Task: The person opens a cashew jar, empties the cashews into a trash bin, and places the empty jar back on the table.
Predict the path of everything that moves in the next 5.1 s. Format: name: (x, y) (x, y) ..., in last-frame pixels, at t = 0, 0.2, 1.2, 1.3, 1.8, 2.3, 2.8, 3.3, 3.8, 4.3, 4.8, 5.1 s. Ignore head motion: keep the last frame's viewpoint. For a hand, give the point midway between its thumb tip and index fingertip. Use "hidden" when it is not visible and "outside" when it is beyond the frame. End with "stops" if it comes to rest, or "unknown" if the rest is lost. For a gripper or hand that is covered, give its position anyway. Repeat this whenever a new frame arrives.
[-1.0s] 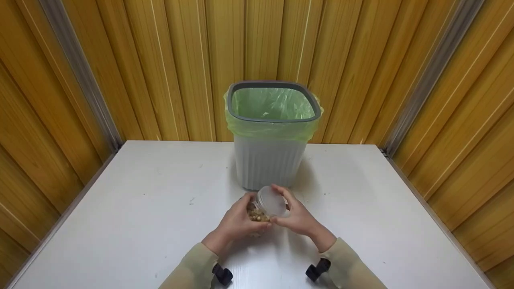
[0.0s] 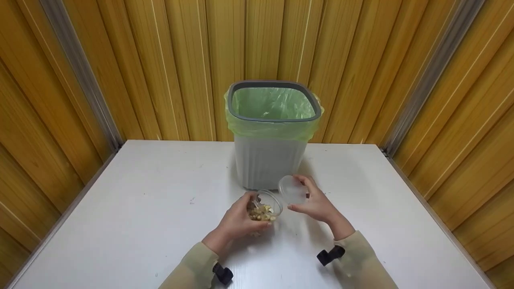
clear plastic cashew jar: (263, 210) (263, 210) (264, 211) (263, 211) (263, 211) (263, 210) (263, 210) (263, 210) (261, 208) (257, 204) (253, 200) (248, 193)
round translucent jar lid: (292, 191) (301, 189) (317, 195) (318, 196) (319, 205) stops
left hand: (269, 212) (269, 212) (270, 212) (270, 212) (270, 212) (270, 212) (270, 212) (270, 211) (267, 209) (264, 205) (259, 200) (255, 194)
right hand: (294, 193) (304, 193) (321, 199) (323, 200) (323, 209) (322, 211) (322, 211) (323, 211) (322, 206) (324, 200) (330, 180) (336, 164)

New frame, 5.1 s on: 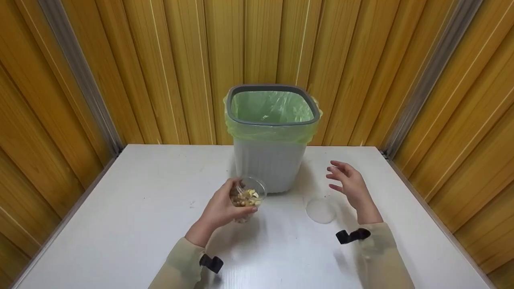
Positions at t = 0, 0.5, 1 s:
clear plastic cashew jar: (247, 197) (238, 184) (230, 170)
left hand: (254, 197) (244, 183) (236, 169)
right hand: (336, 167) (333, 145) (332, 123)

